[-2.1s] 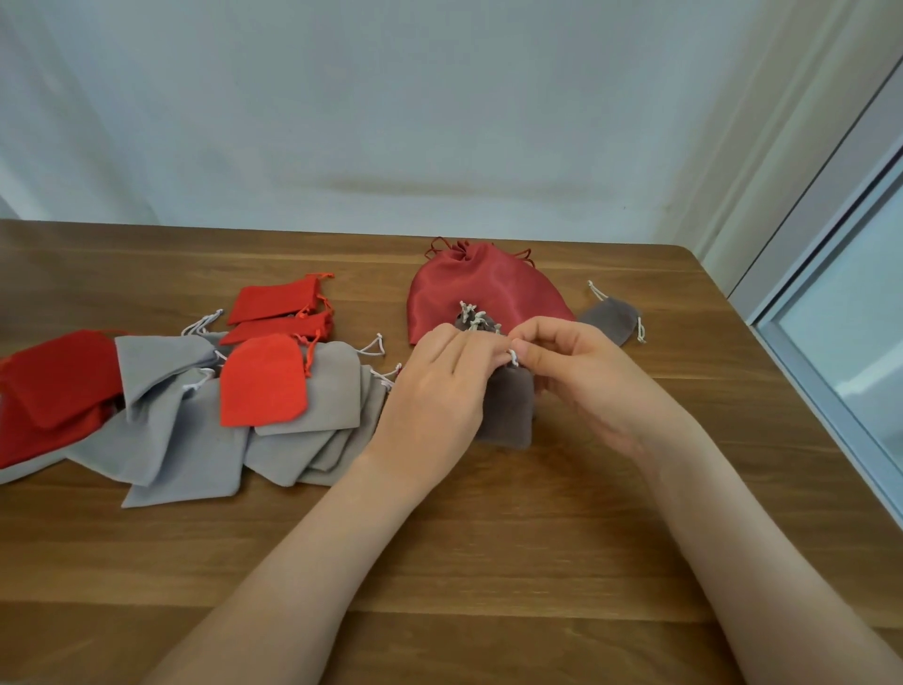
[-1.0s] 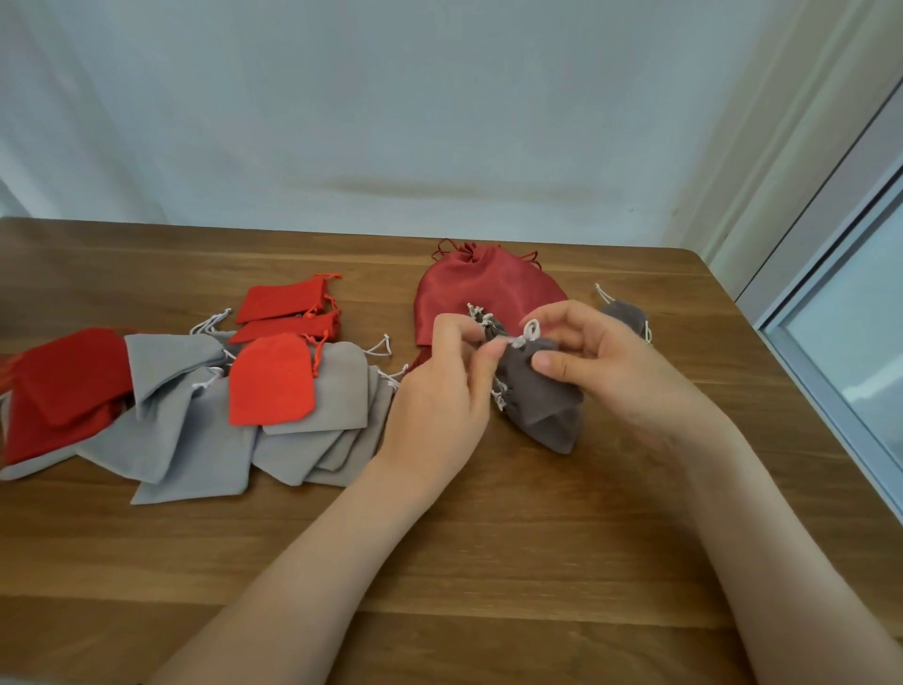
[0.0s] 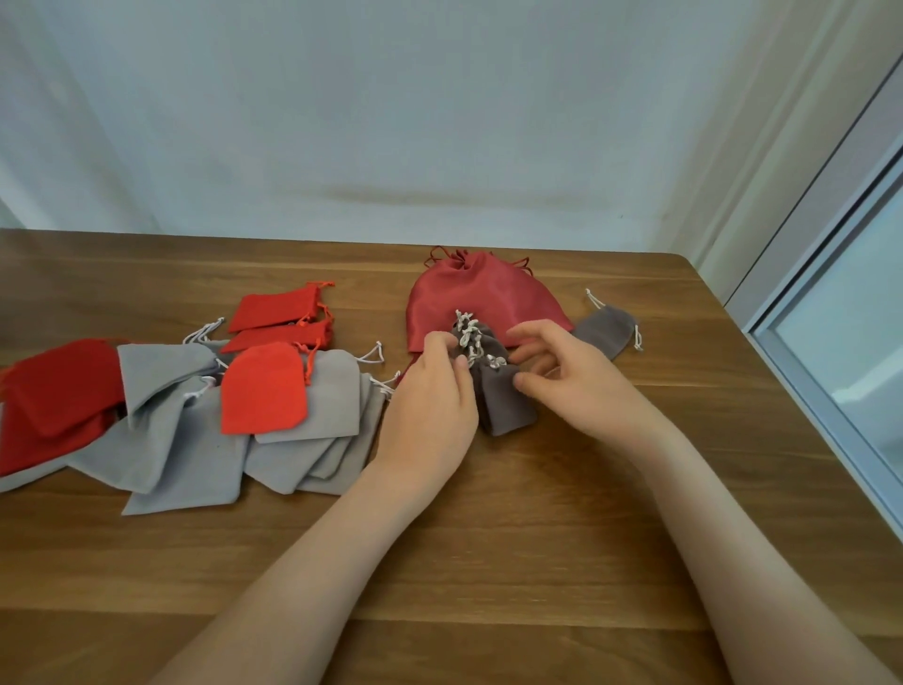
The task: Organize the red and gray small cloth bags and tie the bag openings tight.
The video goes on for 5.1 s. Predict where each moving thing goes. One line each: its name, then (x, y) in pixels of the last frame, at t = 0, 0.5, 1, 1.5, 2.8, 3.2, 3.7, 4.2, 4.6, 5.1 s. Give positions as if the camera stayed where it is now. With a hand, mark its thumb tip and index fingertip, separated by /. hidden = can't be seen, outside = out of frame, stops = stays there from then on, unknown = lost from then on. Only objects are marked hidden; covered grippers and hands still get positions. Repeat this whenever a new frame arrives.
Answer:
small dark gray drawstring pouch: (505, 395) (517, 423) stops
small dark gray drawstring pouch: (605, 331) (580, 360) (594, 357) (505, 381) (492, 413) (494, 433) (485, 410) (492, 414) (490, 409) (493, 396)
left hand: (461, 351)/(459, 338) (470, 344)/(479, 334) (471, 352)/(486, 340) (470, 336)/(478, 291) (466, 346)/(474, 369) (488, 348)/(483, 345) (473, 336)/(485, 365) (489, 341)/(495, 362) (490, 349)/(497, 366) (497, 348)/(498, 355)
right hand: (514, 372)/(502, 331) (590, 328)/(584, 321) (607, 326)/(605, 315) (498, 349)/(489, 323) (525, 351)/(492, 323) (490, 368)/(474, 363) (485, 374)/(476, 375) (503, 348)/(494, 343) (497, 352)/(483, 345) (507, 349)/(497, 343)

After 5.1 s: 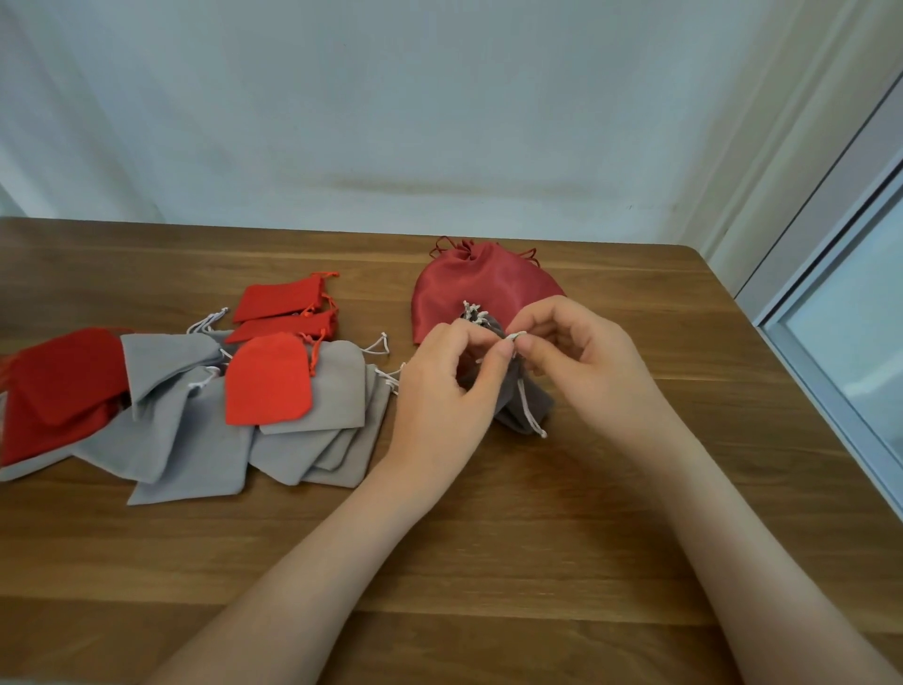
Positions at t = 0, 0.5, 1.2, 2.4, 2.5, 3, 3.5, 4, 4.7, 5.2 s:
small dark gray drawstring pouch: (504, 388) (524, 412) (525, 417) (517, 380) (508, 380) (489, 393) (507, 397) (503, 397) (513, 395) (514, 394)
left hand: (505, 339)/(506, 347) (526, 360)/(545, 348) (528, 362)/(542, 365) (504, 328)/(518, 315) (490, 315)/(509, 313) (488, 327)/(480, 303) (482, 326)/(464, 310) (480, 330)/(500, 322) (491, 330)/(509, 331) (494, 337)/(505, 312)
right hand: (516, 340)/(505, 334) (518, 337)/(503, 308) (515, 347)/(509, 325) (496, 351)/(494, 324) (494, 349)/(489, 322) (531, 319)/(538, 362) (506, 339)/(485, 335) (498, 347)/(508, 306) (508, 337)/(509, 312) (507, 327)/(514, 310)

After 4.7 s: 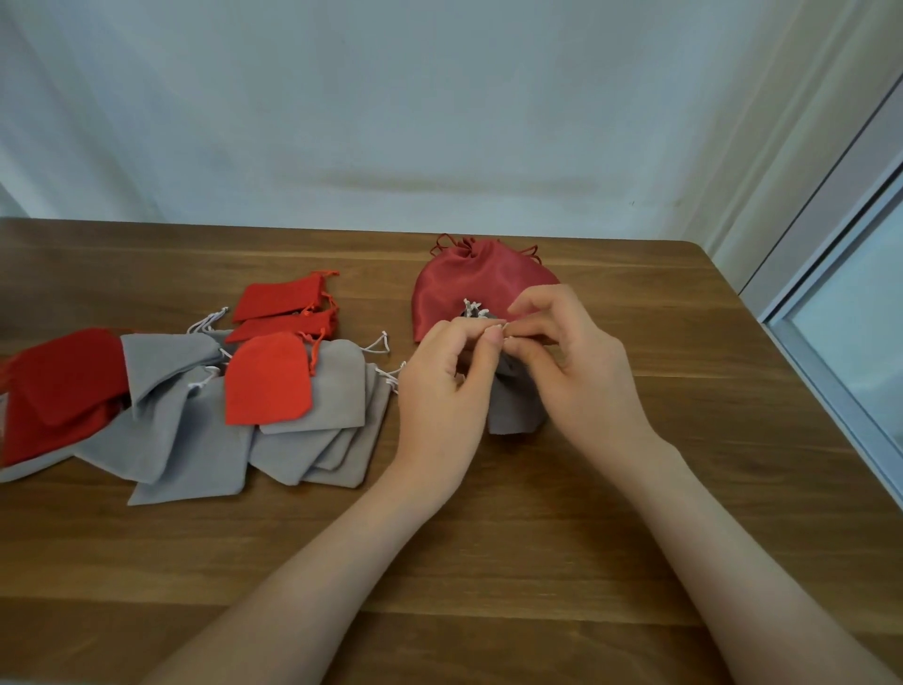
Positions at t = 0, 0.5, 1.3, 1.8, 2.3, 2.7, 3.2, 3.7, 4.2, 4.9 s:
small dark gray drawstring pouch: (514, 394) (515, 393) (511, 399) (515, 404) (503, 397) (507, 408) (511, 405) (511, 406) (533, 408) (528, 423)
left hand: (491, 329)/(509, 329) (494, 336)/(505, 310) (492, 334)/(511, 316) (503, 337)/(525, 340) (492, 331)/(508, 331) (505, 329)/(521, 331) (502, 334)/(517, 332) (503, 331)/(520, 327) (516, 347)/(525, 345) (503, 361)/(500, 354)
right hand: (508, 335)/(508, 310) (507, 326)/(514, 308) (509, 328)/(500, 339) (515, 327)/(519, 337) (493, 345)/(497, 340) (510, 348)/(503, 352) (505, 352)/(508, 348) (504, 344)/(491, 360) (514, 347)/(496, 362) (510, 358)/(504, 372)

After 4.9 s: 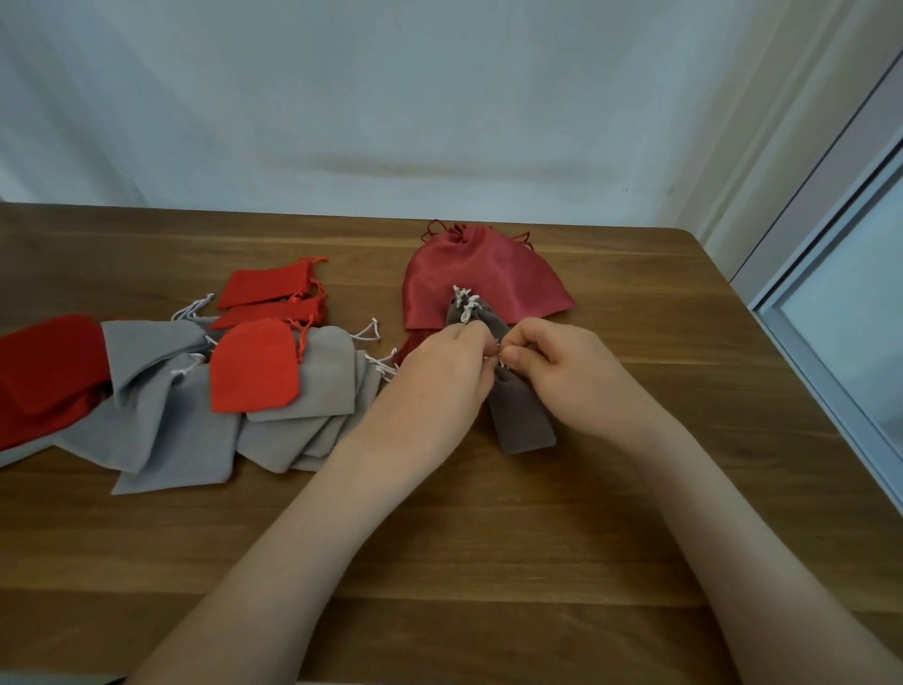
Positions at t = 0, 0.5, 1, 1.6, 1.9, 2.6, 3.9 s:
small dark gray drawstring pouch: hidden (528, 396) (528, 396) (528, 396) (528, 396) (528, 396) (559, 322)
small dark gray drawstring pouch: (519, 410) (499, 397) (498, 396) (491, 385) (493, 385) (547, 326) (543, 314)
left hand: (494, 347)/(492, 341) (490, 334)/(481, 344) (463, 345)/(479, 326) (479, 312)/(478, 318) (481, 313)/(477, 318) (450, 297)/(446, 332) (484, 358)/(460, 296)
right hand: (501, 344)/(495, 359) (503, 338)/(490, 344) (498, 342)/(489, 347) (499, 319)/(495, 326) (493, 319)/(488, 328) (529, 310)/(521, 297) (539, 327)/(552, 265)

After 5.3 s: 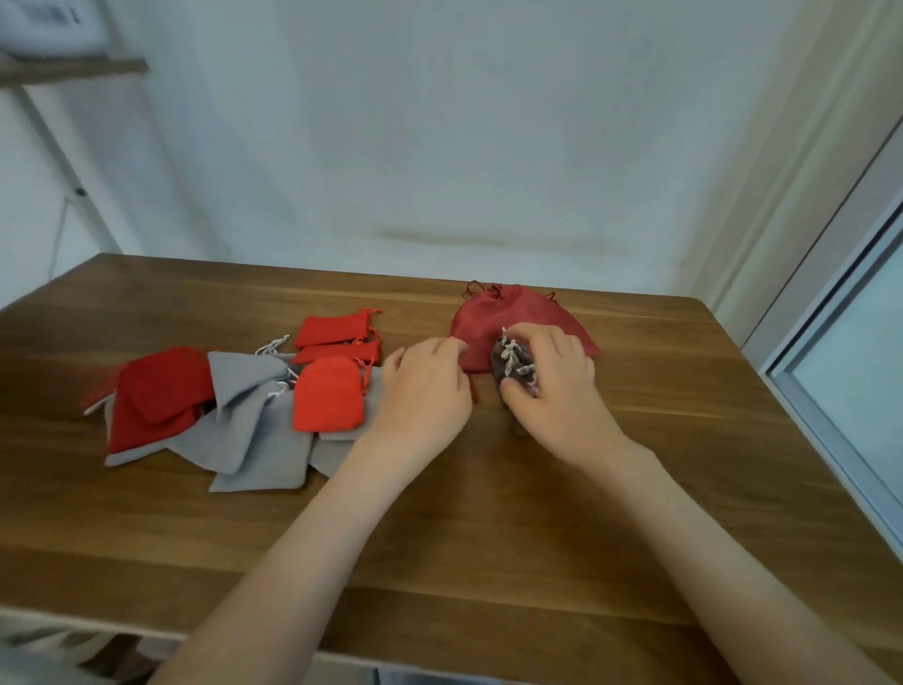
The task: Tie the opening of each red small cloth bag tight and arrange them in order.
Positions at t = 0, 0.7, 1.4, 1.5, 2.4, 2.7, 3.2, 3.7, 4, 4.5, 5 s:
small dark gray drawstring pouch: (522, 381) (528, 397) (536, 403) (541, 415) stops
small dark gray drawstring pouch: (511, 363) (515, 375) (533, 381) (542, 389) stops
small bright red drawstring pouch: (329, 395) (329, 395) (329, 395) (329, 395) (315, 392) (320, 394) (450, 431) (505, 512) (518, 498) (532, 498) (558, 476)
left hand: (453, 356)/(470, 334) (312, 391)/(316, 353) (483, 411)/(485, 376) (494, 416)/(500, 383) (371, 395)/(361, 357) (354, 405)/(352, 364) (436, 350)/(451, 380) (493, 398)/(517, 415) (485, 402)/(492, 426) (503, 414)/(482, 462) (506, 413)/(494, 459)
right hand: (503, 373)/(502, 325) (343, 396)/(357, 366) (550, 389)/(547, 385) (556, 404)/(558, 405) (373, 382)/(370, 355) (350, 396)/(350, 392) (477, 440)/(459, 380) (538, 444)/(518, 460) (550, 454)/(528, 440) (562, 446)/(557, 452) (602, 421)/(586, 421)

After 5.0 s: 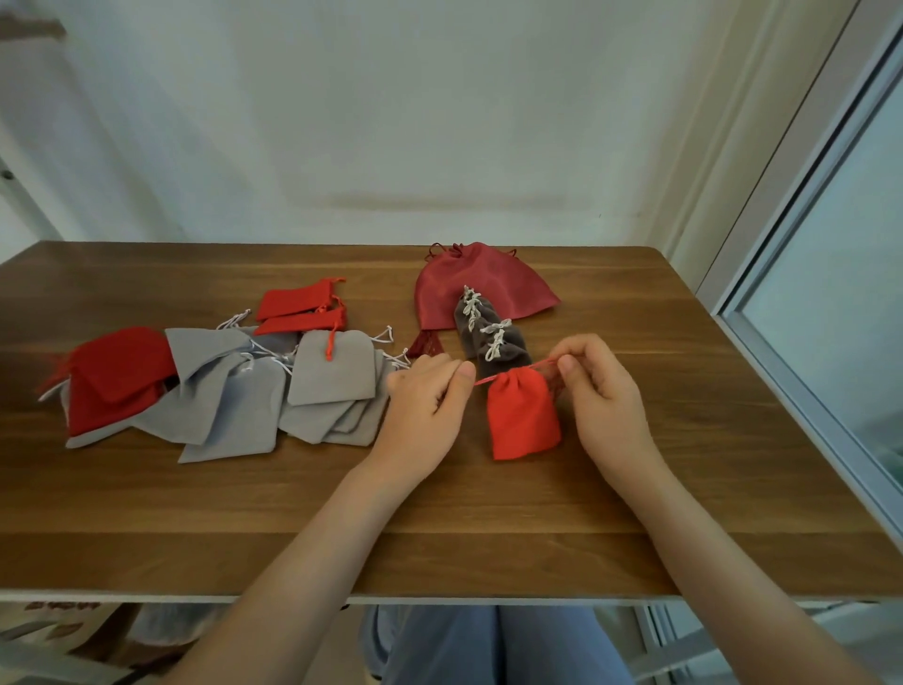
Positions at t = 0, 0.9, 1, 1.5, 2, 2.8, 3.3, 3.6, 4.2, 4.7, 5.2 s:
small bright red drawstring pouch: (522, 414) (496, 466) (488, 464) (507, 451) (495, 468) (493, 475) (499, 478) (527, 482) (496, 421) (499, 452) (502, 452)
left hand: (469, 359)/(460, 403) (495, 388)/(485, 416) (486, 384)/(485, 408) (498, 382)/(493, 395) (504, 382)/(489, 405) (493, 377)/(487, 389) (503, 390)/(510, 400) (519, 410)/(528, 414) (472, 352)/(499, 362) (481, 373)/(490, 367) (482, 378)/(492, 385)
right hand: (562, 361)/(546, 362) (488, 414)/(487, 409) (488, 415)/(491, 408) (507, 380)/(498, 374) (503, 387)/(497, 385) (498, 387)/(497, 376) (499, 385)/(506, 389) (501, 388)/(510, 396) (483, 403)/(480, 389) (518, 380)/(530, 412) (503, 386)/(479, 390)

